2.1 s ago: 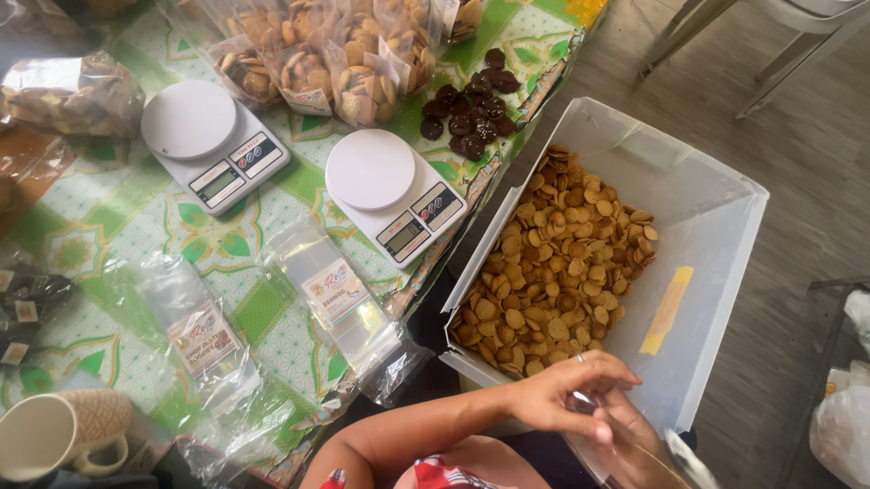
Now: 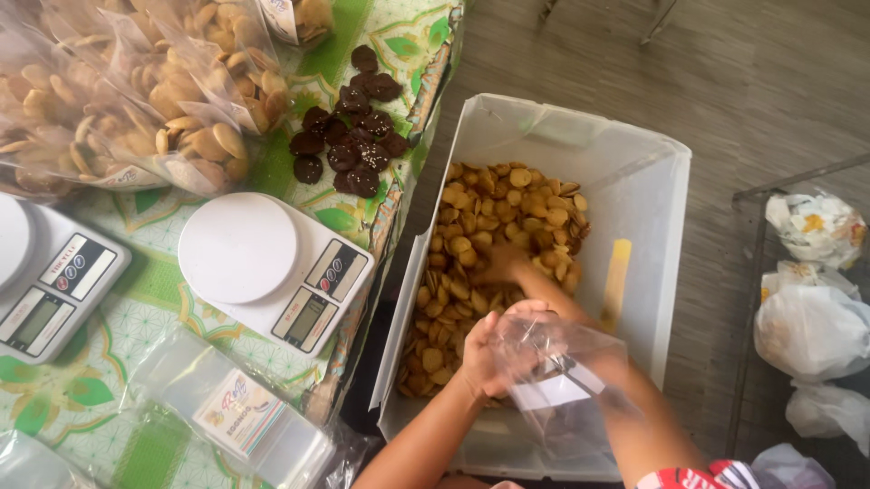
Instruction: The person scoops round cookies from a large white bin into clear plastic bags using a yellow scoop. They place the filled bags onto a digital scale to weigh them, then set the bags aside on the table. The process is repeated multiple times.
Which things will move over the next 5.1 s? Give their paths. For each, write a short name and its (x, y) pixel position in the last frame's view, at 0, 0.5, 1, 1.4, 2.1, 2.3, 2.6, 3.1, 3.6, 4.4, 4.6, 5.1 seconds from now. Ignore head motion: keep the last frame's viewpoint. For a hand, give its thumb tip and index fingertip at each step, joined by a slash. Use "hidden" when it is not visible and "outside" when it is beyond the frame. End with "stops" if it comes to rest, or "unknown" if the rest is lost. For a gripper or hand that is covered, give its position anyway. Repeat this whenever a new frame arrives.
clear plastic cookie bag with label: (555, 380) (535, 325) (531, 329) (534, 322) (526, 330) (522, 314) (527, 318) (527, 332) (530, 317) (536, 317) (527, 321) (533, 335)
handful of round cookies: hidden hidden (566, 398) (657, 348) (518, 341) (511, 329) (516, 332) (515, 339) (511, 333) hidden hidden hidden
handful of round cookies: hidden hidden hidden hidden hidden hidden hidden hidden (605, 367) (521, 327) (521, 338) hidden
left hand: (490, 310)/(540, 305) (475, 305)/(528, 301) (469, 306)/(515, 301) (475, 301)/(516, 305) (469, 301)/(526, 304) (461, 297)/(516, 293) (464, 299)/(519, 288) (470, 303)/(524, 294) (465, 300)/(516, 294) (475, 299)/(527, 296) (468, 304)/(525, 299) (469, 309)/(526, 299)
right hand: (540, 258)/(510, 220) (473, 349)/(472, 328) (549, 389)/(545, 369) (646, 341)/(668, 308) (647, 276)/(635, 272) (526, 300)/(528, 295) (491, 332)/(493, 318) (499, 367)/(496, 339) (593, 370)/(589, 336) (630, 370)/(652, 313) (699, 325)/(714, 300) (494, 371)/(491, 337)

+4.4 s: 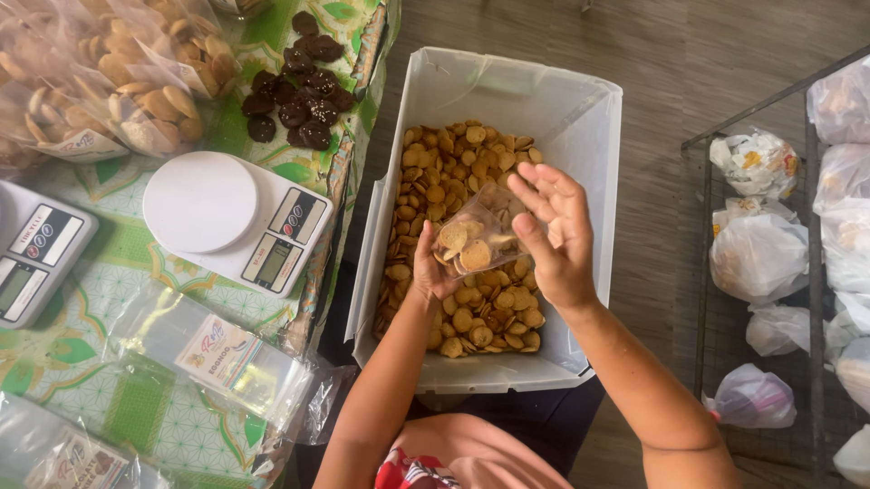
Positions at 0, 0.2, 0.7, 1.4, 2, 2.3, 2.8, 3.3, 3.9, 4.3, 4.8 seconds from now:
clear plastic cookie bag with label: (478, 234) (469, 235) (475, 245) (474, 233) (481, 244) (482, 244) (514, 298) (523, 299) (533, 303) (535, 306) (541, 312)
handful of round cookies: hidden hidden hidden (546, 258) (531, 208) (500, 243) hidden hidden hidden hidden hidden
left hand: (422, 221)/(470, 218) (414, 225)/(465, 216) (415, 227)/(466, 215) (418, 226)/(461, 218) (431, 227)/(472, 225) (429, 225)/(477, 224) (477, 262)/(512, 243) (470, 266)/(510, 247) (483, 252)/(516, 259) (482, 252)/(519, 261) (487, 262)/(522, 257)
right hand: (527, 215)/(543, 172) (590, 188)/(601, 168) (453, 301)/(448, 273) (537, 263)/(531, 243) (508, 246)/(527, 185) (499, 251)/(518, 197) (527, 303)/(500, 272) (533, 282)/(540, 266) (532, 303)/(514, 275) (528, 304)/(524, 288) (522, 295)/(519, 300)

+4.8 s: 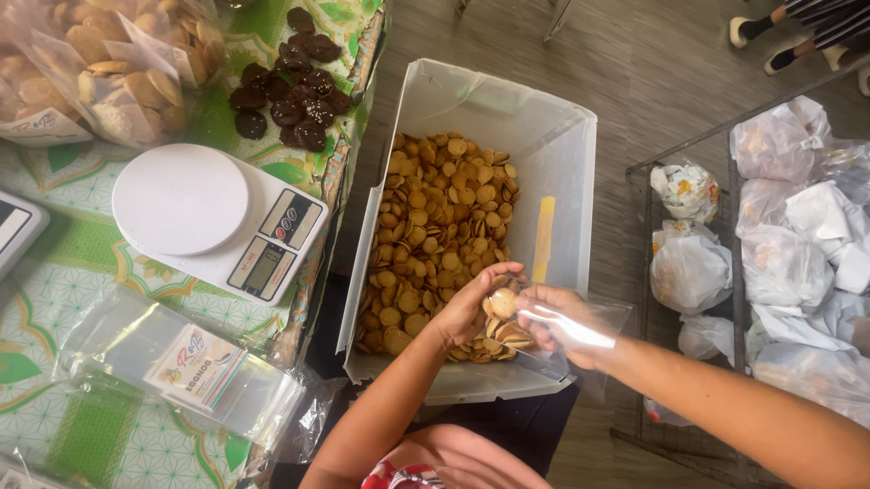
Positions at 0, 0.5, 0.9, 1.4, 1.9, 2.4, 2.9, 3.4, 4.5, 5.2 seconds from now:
clear plastic cookie bag with label: (537, 321) (531, 319) (523, 315) (519, 309) (536, 313) (540, 317) (548, 317) (540, 317) (533, 306) (522, 311)
right hand: (519, 303)/(515, 308) (516, 296)/(509, 300) (526, 303)/(503, 288) (556, 291)/(527, 279) (543, 317)/(535, 300) (542, 333)/(545, 318) (548, 307)/(551, 294) (550, 310)/(549, 309) (581, 305)/(579, 301) (520, 316)/(520, 305)

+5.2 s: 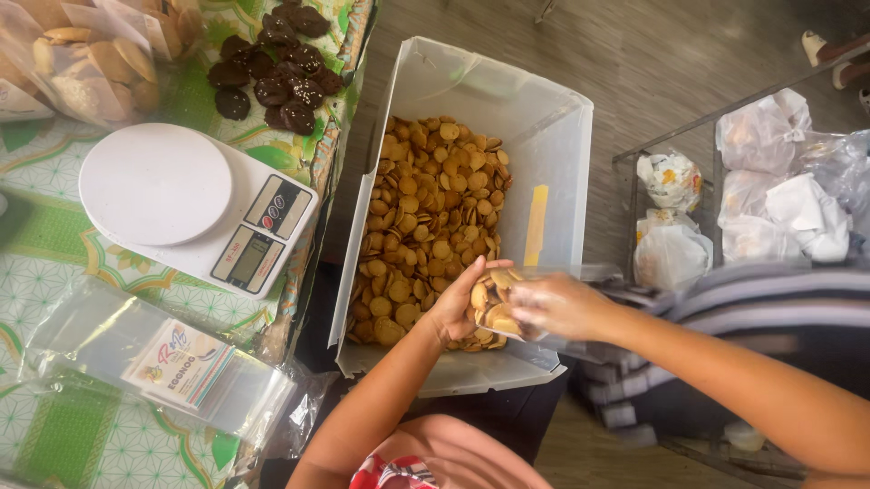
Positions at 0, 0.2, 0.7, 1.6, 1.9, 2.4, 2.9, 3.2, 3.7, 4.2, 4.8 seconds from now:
clear plastic cookie bag with label: (517, 303) (516, 293) (512, 297) (513, 303) (532, 314) (519, 300) (518, 299) (526, 308) (510, 305) stops
left hand: (481, 255)/(514, 265) (477, 251)/(516, 269) (480, 253)/(516, 270) (487, 259)/(523, 287) (491, 270)/(520, 271) (480, 274)/(504, 250) (475, 252)/(517, 275) (484, 259)/(522, 283) (486, 269)/(517, 287) (489, 269)/(520, 287) (486, 261)/(517, 281)
right hand: (515, 309)/(514, 297) (542, 294)/(532, 281) (540, 310)/(534, 305) (516, 338)/(527, 331) (519, 329)/(527, 308) (518, 318)/(538, 330) (524, 331)/(530, 335) (505, 315)/(513, 326) (533, 334)/(523, 322) (533, 343)/(537, 332) (520, 320)/(544, 313)

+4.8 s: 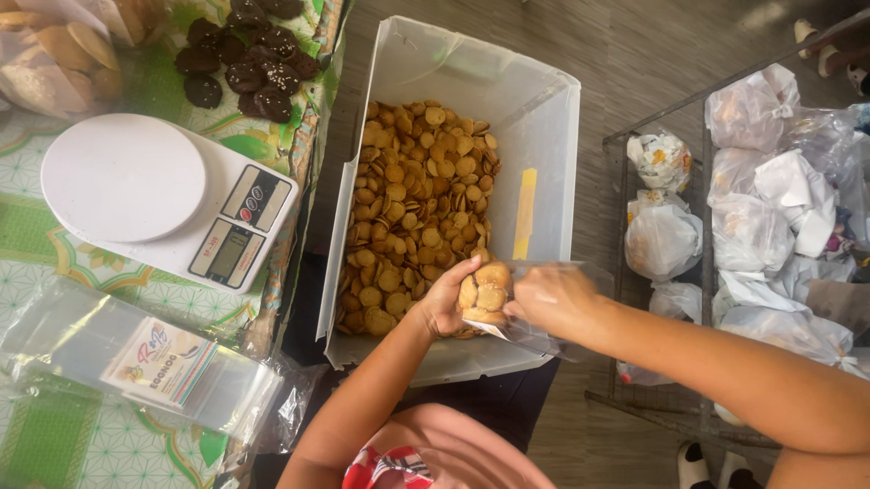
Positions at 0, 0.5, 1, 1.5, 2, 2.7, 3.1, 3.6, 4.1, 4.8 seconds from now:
clear plastic cookie bag with label: (510, 297) (515, 294) (499, 294) (503, 305) (503, 296) (495, 286) (454, 234) (467, 289) (471, 266) (471, 259)
left hand: (478, 254)/(510, 273) (471, 255)/(499, 252) (476, 255)/(507, 280) (479, 262)/(510, 274) (477, 257)/(510, 282) (456, 243)/(503, 271) (400, 215)/(462, 213) (421, 243)/(482, 235) (418, 238)/(465, 236) (428, 233)/(465, 233)
right hand: (514, 312)/(537, 305) (523, 279)/(521, 276) (527, 312)/(523, 305) (526, 317)/(532, 320) (543, 307)/(542, 303) (555, 323)/(568, 317) (477, 287)/(473, 254) (420, 326)/(409, 300) (444, 314)/(435, 291) (522, 262)/(518, 242)

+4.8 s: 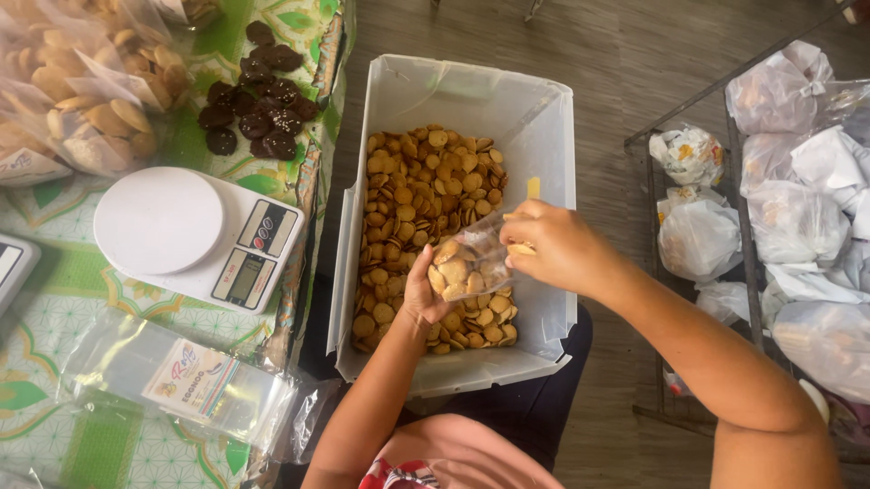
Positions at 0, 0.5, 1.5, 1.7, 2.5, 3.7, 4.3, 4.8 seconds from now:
clear plastic cookie bag with label: (472, 262) (473, 277) (491, 290) (491, 300) (495, 292) (493, 282) (491, 290) (483, 301)
handful of round cookies: (521, 242) (476, 266) hidden hidden hidden hidden hidden hidden
left hand: (427, 242)/(465, 239) (434, 253)/(469, 237) (455, 252)/(496, 265) (466, 261)/(498, 270) (462, 259)/(493, 259) (458, 274)/(478, 244) (460, 255)/(500, 269) (470, 257)/(504, 280)
right hand: (510, 259)/(505, 240) (494, 288)/(479, 252) (504, 273)/(504, 266) (501, 281)/(481, 263) (505, 279)/(501, 284) (528, 273)/(529, 273) (512, 308)/(521, 297) (482, 317)/(503, 317)

